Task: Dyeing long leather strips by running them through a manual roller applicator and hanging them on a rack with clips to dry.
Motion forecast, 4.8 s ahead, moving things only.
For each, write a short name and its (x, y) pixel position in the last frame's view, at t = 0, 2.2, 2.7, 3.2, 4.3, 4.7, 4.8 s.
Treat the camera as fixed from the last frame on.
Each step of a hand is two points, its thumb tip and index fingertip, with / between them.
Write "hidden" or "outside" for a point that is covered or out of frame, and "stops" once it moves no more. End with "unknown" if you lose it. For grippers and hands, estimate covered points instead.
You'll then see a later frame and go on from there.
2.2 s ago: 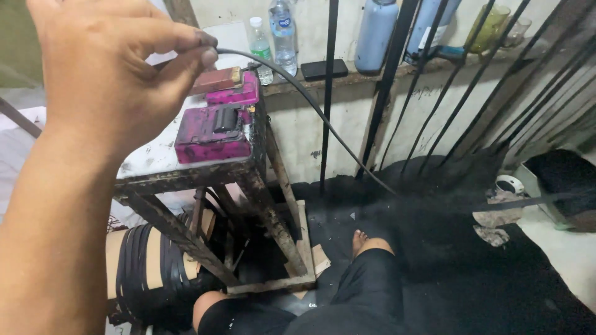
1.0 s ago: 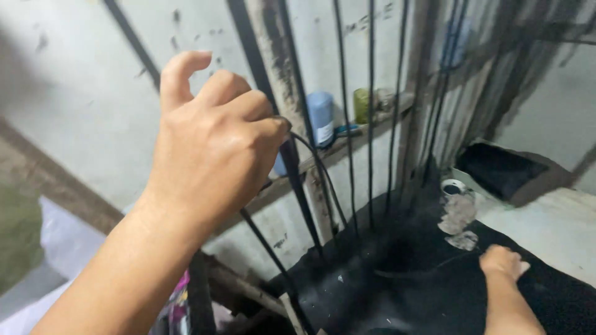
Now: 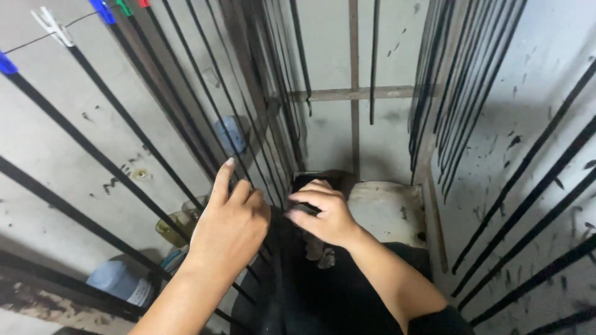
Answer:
long black leather strip: (278, 265) (388, 116) (420, 95) (448, 72) (471, 38) (474, 30) (475, 29)
right hand: (290, 206)/(291, 195) (401, 64)/(406, 59) (452, 25)/(461, 16) (480, 2)/outside outside outside outside

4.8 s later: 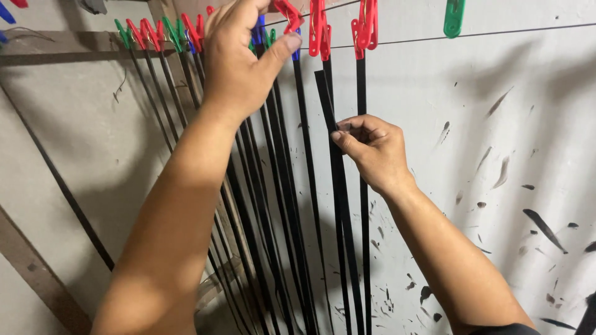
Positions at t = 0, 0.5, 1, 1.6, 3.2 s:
long black leather strip: (348, 237) (337, 225) (332, 220) (332, 222) (314, 213)
red plastic clip: (289, 14) (283, 28) (284, 30) stops
left hand: (298, 37)/(279, 3) outside/(238, 36) (273, 1)/(249, 40) (274, 4)/(250, 39) (221, 114)/(221, 91)
right hand: (335, 134)/(339, 128) (325, 118)/(328, 113) (319, 108)/(323, 102) (317, 106)/(321, 99) (308, 128)/(311, 108)

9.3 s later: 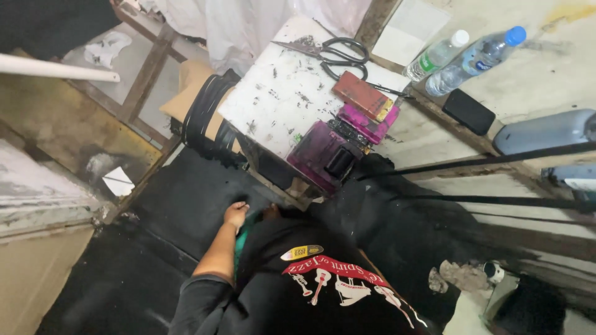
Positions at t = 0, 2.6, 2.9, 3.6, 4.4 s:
long black leather strip: hidden (225, 107) (221, 156) (224, 194) (318, 188)
left hand: (249, 204)/(246, 202) (225, 132)/(221, 129) (214, 138)/(211, 135) (208, 168)/(216, 160) (182, 73)/(188, 69)

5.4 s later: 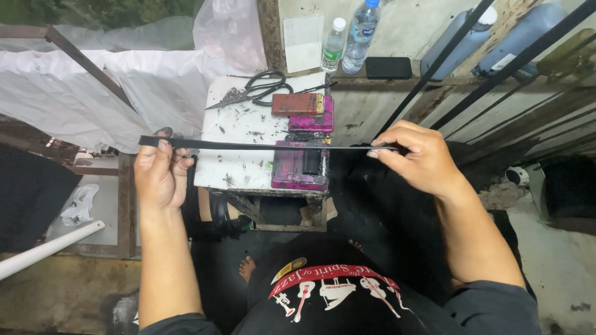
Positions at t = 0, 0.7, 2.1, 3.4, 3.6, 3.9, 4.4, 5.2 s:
long black leather strip: (326, 148) (321, 141) (228, 164) (214, 167) (214, 167) (217, 166) stops
left hand: (163, 142)/(165, 135) (184, 153)/(192, 167) (288, 159)/(289, 152) (281, 159)/(282, 157) (285, 160)/(286, 159) (294, 159)/(296, 159) (299, 161)/(300, 160) (298, 162)/(300, 161)
right hand: (375, 149)/(372, 145) (355, 143)/(350, 135) (317, 156)/(313, 154) (311, 161)/(310, 161) (316, 162)/(315, 161) (324, 162)/(325, 161) (338, 162)/(340, 162) (362, 162)/(364, 164)

